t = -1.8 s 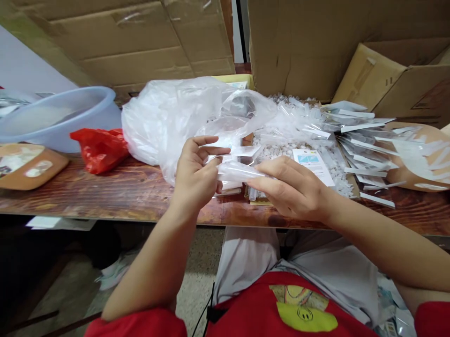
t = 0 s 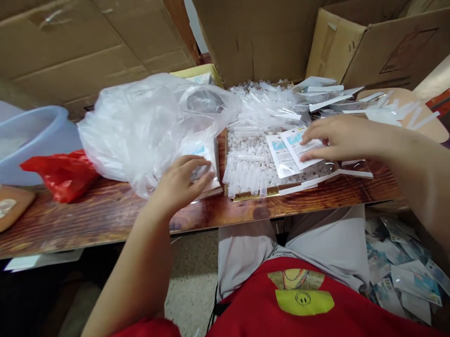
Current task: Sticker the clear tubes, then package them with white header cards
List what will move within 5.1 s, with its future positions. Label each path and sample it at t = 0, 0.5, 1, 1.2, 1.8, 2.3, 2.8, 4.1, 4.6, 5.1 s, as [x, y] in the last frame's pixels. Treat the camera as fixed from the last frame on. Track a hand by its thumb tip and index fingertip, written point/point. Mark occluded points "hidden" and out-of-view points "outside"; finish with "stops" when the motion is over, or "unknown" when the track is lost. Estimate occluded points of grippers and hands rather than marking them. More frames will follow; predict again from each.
clear bag with white header card: [200, 157] [200, 157] [196, 163] [194, 163] [199, 171] [205, 164] [252, 175] [292, 168] [303, 141] [296, 142]
bunch of clear tubes: hidden hidden hidden hidden [198, 149] [219, 159] [251, 159] hidden hidden hidden
left hand: [214, 173]/[213, 169] [200, 176]/[197, 162] [197, 176]/[194, 168] [189, 174]/[194, 167] [186, 166]/[193, 155] [207, 159]/[189, 140] [229, 166]/[205, 151] [288, 193]/[284, 162] [208, 173]/[207, 168] [195, 180]/[195, 166]
right hand: [308, 168]/[306, 154] [268, 130]/[261, 122] [261, 161]/[249, 157] [262, 159]/[250, 156] [221, 167]/[206, 168] [229, 182]/[228, 183] [275, 198]/[266, 155] [315, 185]/[296, 184] [312, 158]/[307, 149] [250, 136]/[263, 130]

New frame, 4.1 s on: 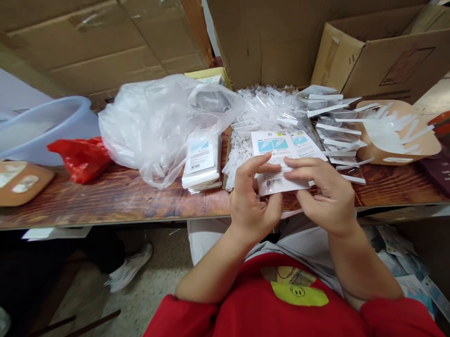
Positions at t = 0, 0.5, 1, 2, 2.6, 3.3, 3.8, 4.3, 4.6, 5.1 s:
clear bag with white header card: [278, 163] [296, 143] [292, 141] stops
clear bag with white header card: [201, 156] [201, 156] [201, 156] [197, 153] [199, 152] [247, 144] [287, 140] [287, 159] [280, 163] [279, 162]
bunch of clear tubes: hidden hidden hidden hidden [233, 145] [290, 159] [319, 151] [314, 162] [305, 168] [296, 175]
left hand: [277, 188]/[271, 157] [208, 166]/[208, 162] [196, 172]/[198, 160] [180, 163]/[194, 154] [198, 158]/[201, 151] [253, 161]/[257, 139] [296, 169]/[301, 150] [299, 171]/[271, 158] [293, 175]/[268, 161] [282, 176]/[257, 160]
right hand: [302, 183]/[283, 179] [306, 160]/[304, 152] [252, 136]/[264, 131] [231, 168]/[223, 169] [227, 148]/[231, 143] [296, 147]/[305, 155] [327, 143]/[331, 151] [316, 156]/[319, 154] [295, 165]/[303, 173] [310, 190]/[308, 153]

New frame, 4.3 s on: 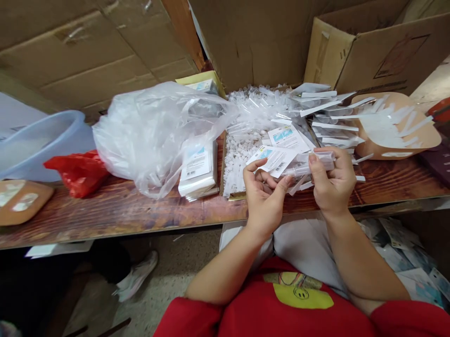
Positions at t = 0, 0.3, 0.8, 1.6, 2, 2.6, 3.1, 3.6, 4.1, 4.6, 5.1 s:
clear bag with white header card: [281, 163] [275, 167] [272, 168] [279, 170] [283, 172] [285, 164] [287, 162] [291, 176] [324, 157] [320, 163] [321, 161]
bunch of clear tubes: [309, 164] [301, 170] [291, 180] [289, 200] [292, 199] hidden hidden hidden hidden hidden hidden
single small clear tube: hidden hidden hidden hidden hidden hidden hidden hidden [251, 147] [246, 103] [291, 61]
left hand: [295, 175]/[266, 162] [289, 179]/[263, 166] [276, 182]/[251, 167] [282, 199]/[272, 181] [287, 208]/[273, 176] [284, 199]/[281, 176] [277, 198]/[282, 183] [289, 214]/[289, 200] [246, 152]/[250, 150] [245, 105]/[250, 108] [285, 59]/[294, 52]
right hand: [311, 158]/[314, 155] [290, 168]/[299, 175] [306, 195]/[301, 157] [298, 196]/[295, 169] [302, 207]/[299, 169] [308, 197]/[299, 176] [312, 190]/[297, 181] [315, 194]/[304, 189] [345, 177]/[349, 171] [338, 178]/[342, 173] [339, 177]/[341, 172]

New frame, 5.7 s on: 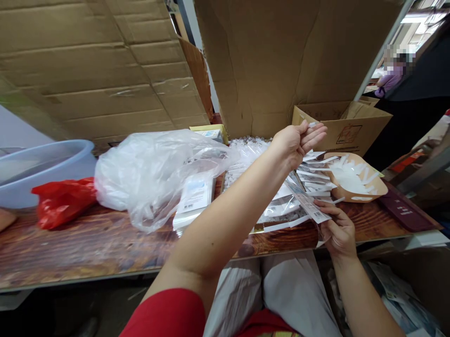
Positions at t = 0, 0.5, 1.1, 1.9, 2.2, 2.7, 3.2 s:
clear bag with white header card: [307, 201] [306, 202] [307, 202] [312, 206] stops
left hand: [306, 124]/[314, 121] [259, 145]/[264, 143] [239, 175]/[240, 174] [191, 188]/[191, 201] [198, 197]/[195, 206] [191, 200]/[188, 213] [191, 199]/[175, 189]
right hand: [320, 216]/[322, 211] [320, 215]/[322, 211] [321, 216]/[324, 211] [325, 218]/[327, 212] [326, 220]/[329, 213] [330, 221]/[329, 214] [331, 220]/[330, 214]

